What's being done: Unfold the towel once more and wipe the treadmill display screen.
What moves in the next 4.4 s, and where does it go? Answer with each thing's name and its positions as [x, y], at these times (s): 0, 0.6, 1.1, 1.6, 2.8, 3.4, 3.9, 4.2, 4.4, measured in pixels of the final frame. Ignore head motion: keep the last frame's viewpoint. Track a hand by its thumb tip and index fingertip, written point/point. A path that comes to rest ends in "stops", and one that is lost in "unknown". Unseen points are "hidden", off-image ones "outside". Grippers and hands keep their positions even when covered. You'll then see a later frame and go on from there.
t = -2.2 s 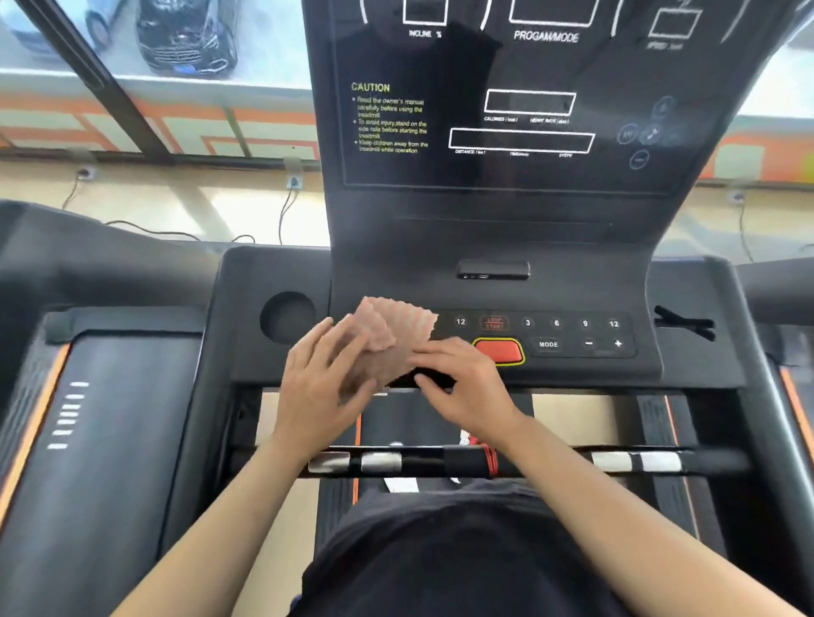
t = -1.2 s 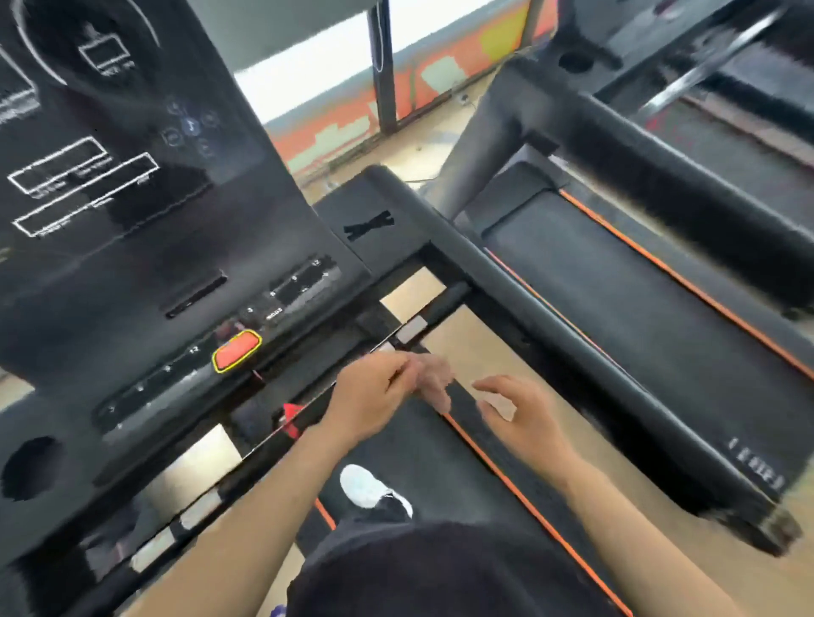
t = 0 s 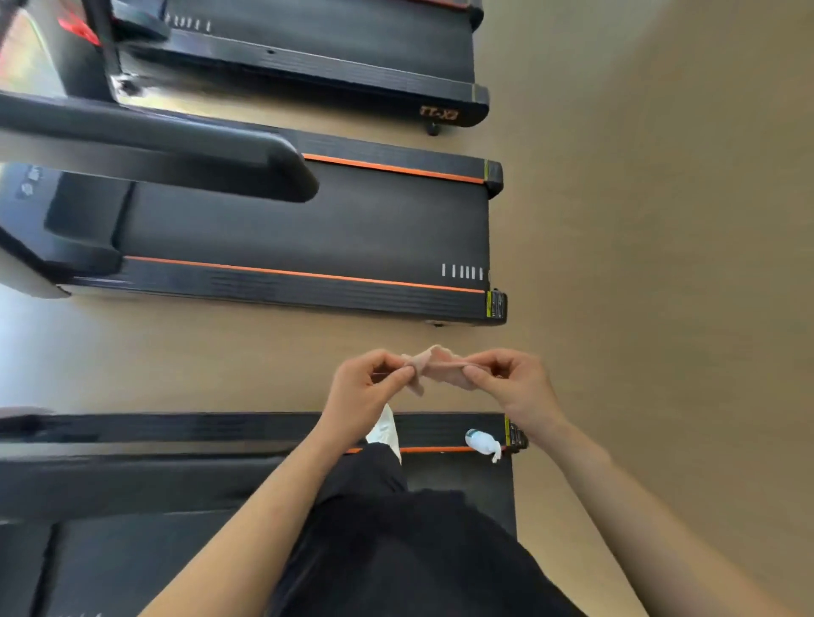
pink towel: [440, 365] [454, 201] [431, 46] outside outside outside outside outside outside
left hand: [408, 371]/[412, 376] [452, 186]/[450, 195] [423, 36]/[421, 31] outside outside outside outside outside outside
right hand: [465, 374]/[462, 366] [461, 202]/[462, 191] [429, 35]/[429, 42] outside outside outside outside outside outside

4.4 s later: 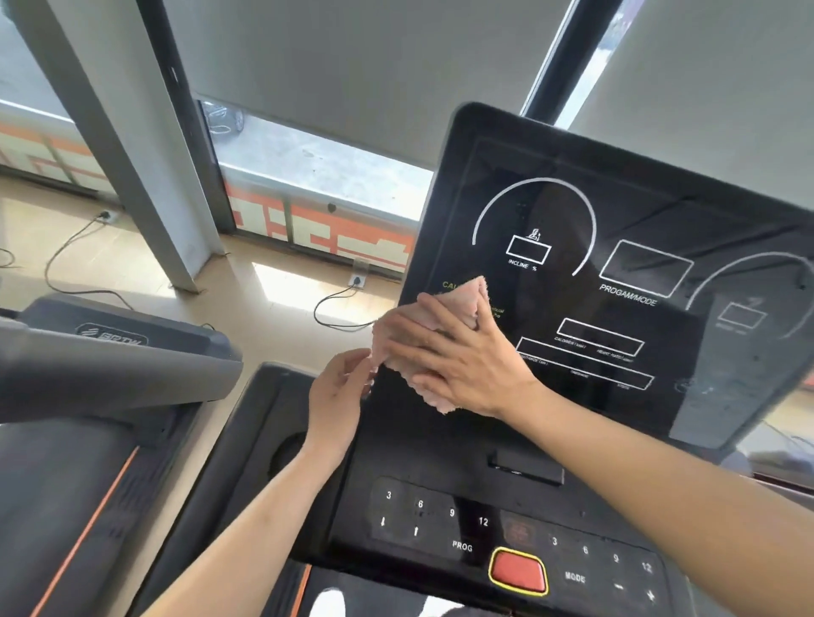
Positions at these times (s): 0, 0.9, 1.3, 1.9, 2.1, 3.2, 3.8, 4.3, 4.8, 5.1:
pink towel: [435, 341] [519, 302] [519, 345] [678, 252] [621, 351] [776, 342] [682, 465] [650, 476] [612, 459] [578, 439]
left hand: [367, 362]/[372, 354] [386, 395]/[382, 367] [398, 408]/[384, 366] [418, 416]/[385, 365] [446, 417]/[392, 366] [451, 401]/[380, 373] [452, 402]/[375, 366] [449, 401]/[374, 365] [446, 408]/[399, 364] [429, 417]/[386, 365]
right hand: [423, 379]/[393, 344] [475, 335]/[508, 270] [489, 369]/[506, 314] [610, 261]/[690, 218] [576, 344]/[645, 321] [747, 309]/outside [697, 446]/[747, 447] [617, 459]/[677, 442] [579, 459]/[597, 424] [550, 453]/[563, 413]

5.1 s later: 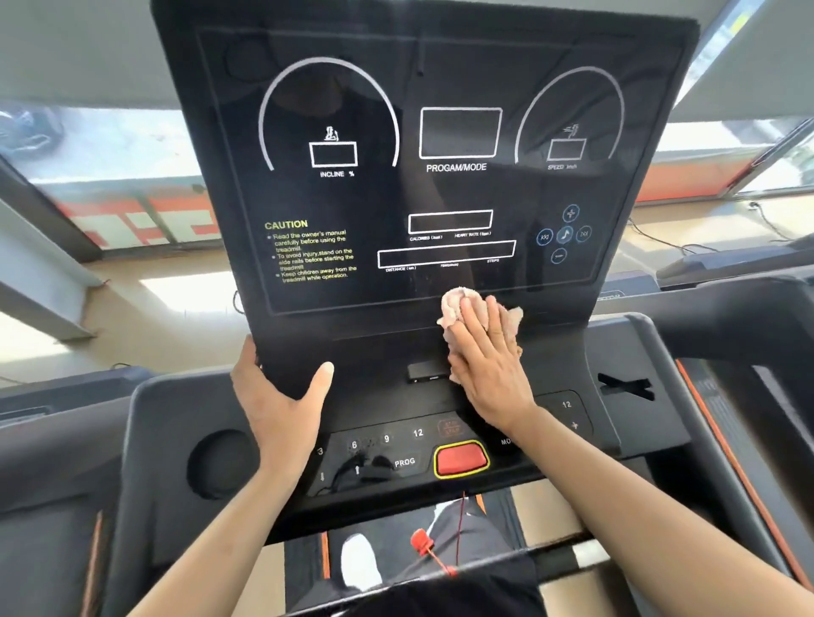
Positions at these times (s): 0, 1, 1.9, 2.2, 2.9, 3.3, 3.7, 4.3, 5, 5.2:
pink towel: [476, 326] [317, 377] [430, 370] [521, 362] [587, 431] [573, 407] [502, 409] [372, 424] [307, 484] [312, 469]
left hand: [327, 366]/[262, 334] [246, 419]/[240, 400] [283, 459]/[282, 433] [296, 470]/[284, 435] [301, 474]/[283, 432] [302, 476]/[281, 433] [302, 480]/[282, 434] [292, 490]/[284, 435] [305, 507]/[282, 454] [330, 478]/[295, 433]
right hand: [457, 349]/[454, 308] [314, 414]/[293, 410] [430, 417]/[415, 389] [511, 401]/[496, 371] [603, 453]/[594, 407] [560, 425]/[573, 383] [483, 438]/[496, 390] [347, 479]/[360, 415] [366, 483]/[347, 472] [492, 473]/[498, 447]

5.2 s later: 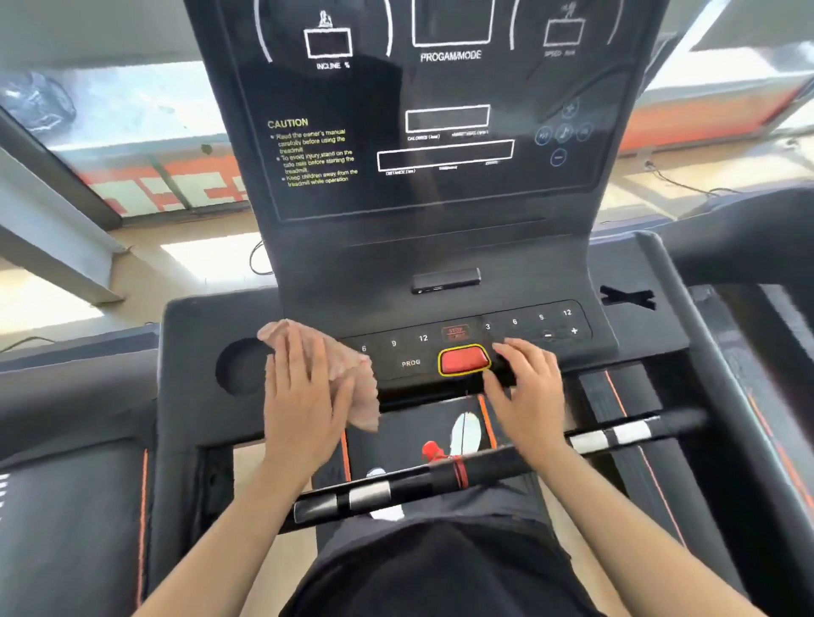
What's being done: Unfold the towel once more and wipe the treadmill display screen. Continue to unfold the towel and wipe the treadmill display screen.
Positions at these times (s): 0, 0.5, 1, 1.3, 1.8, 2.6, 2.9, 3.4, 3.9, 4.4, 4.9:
pink towel: [326, 369] [449, 337] [602, 334] [709, 567] outside outside outside outside outside outside outside
left hand: [342, 376]/[309, 339] [468, 376]/[457, 323] [596, 368]/[611, 348] [745, 560]/[715, 572] outside outside outside outside outside outside outside
right hand: [492, 370]/[498, 348] [551, 439]/[578, 431] [598, 462]/[603, 436] outside outside outside outside outside outside outside outside

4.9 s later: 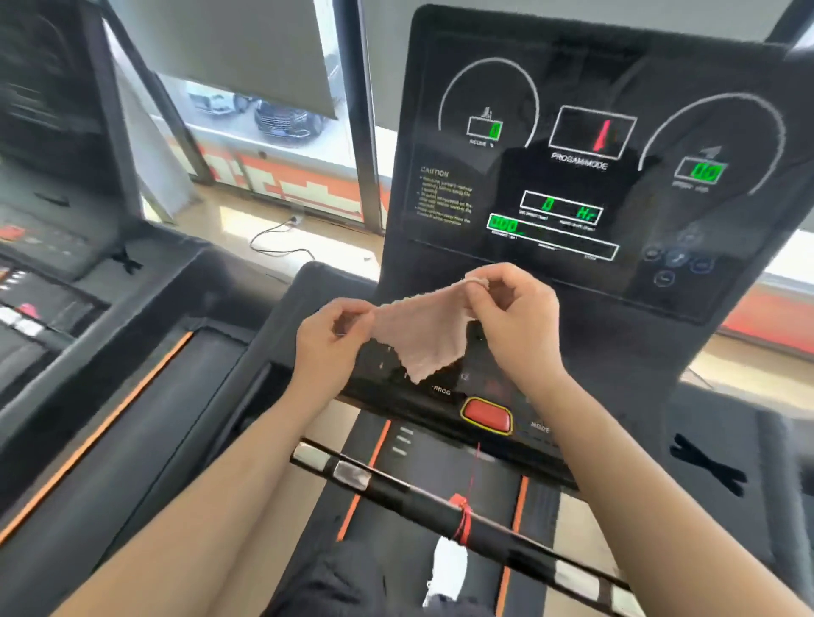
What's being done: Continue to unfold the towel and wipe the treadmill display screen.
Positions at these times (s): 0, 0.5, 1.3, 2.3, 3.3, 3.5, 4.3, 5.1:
pink towel: [426, 328] [428, 229] [435, 171] [503, 234] [649, 166] [598, 237] [754, 124] [655, 348]
left hand: [367, 320]/[374, 312] [383, 226]/[382, 232] [376, 263]/[385, 252] [420, 273]/[385, 240] [448, 275]/[382, 244] [456, 274]/[383, 244] stops
right hand: [474, 289]/[465, 282] [407, 224]/[403, 196] [405, 204]/[388, 160] [461, 261]/[473, 210] [588, 159]/[655, 112] [544, 236]/[599, 196] [694, 110]/[775, 59] [623, 349]/[673, 320]

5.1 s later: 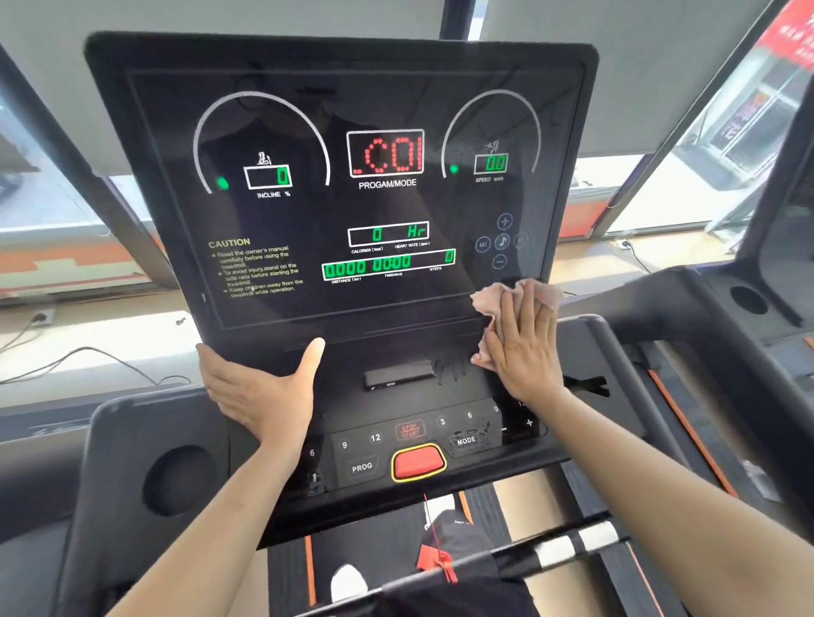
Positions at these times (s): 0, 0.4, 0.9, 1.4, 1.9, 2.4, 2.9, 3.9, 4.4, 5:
pink towel: [514, 318] [478, 323] [367, 327] [291, 363] [309, 389] [392, 374] [492, 378] [427, 421] [262, 470] [291, 532]
left hand: [314, 337]/[205, 345] [307, 350]/[203, 345] [271, 375]/[207, 343] [221, 424]/[223, 390] [234, 446]/[235, 414] [247, 448]/[237, 414] [251, 449]/[236, 415] [242, 467]/[233, 426] [193, 525]/[214, 492] [287, 541]/[289, 499]
right hand: [492, 330]/[516, 289] [449, 344]/[435, 309] [365, 358]/[321, 329] [286, 404]/[246, 392] [311, 439]/[281, 416] [404, 406]/[377, 378] [502, 386]/[484, 353] [419, 451]/[408, 416] [263, 517]/[243, 477] [321, 529]/[295, 521]

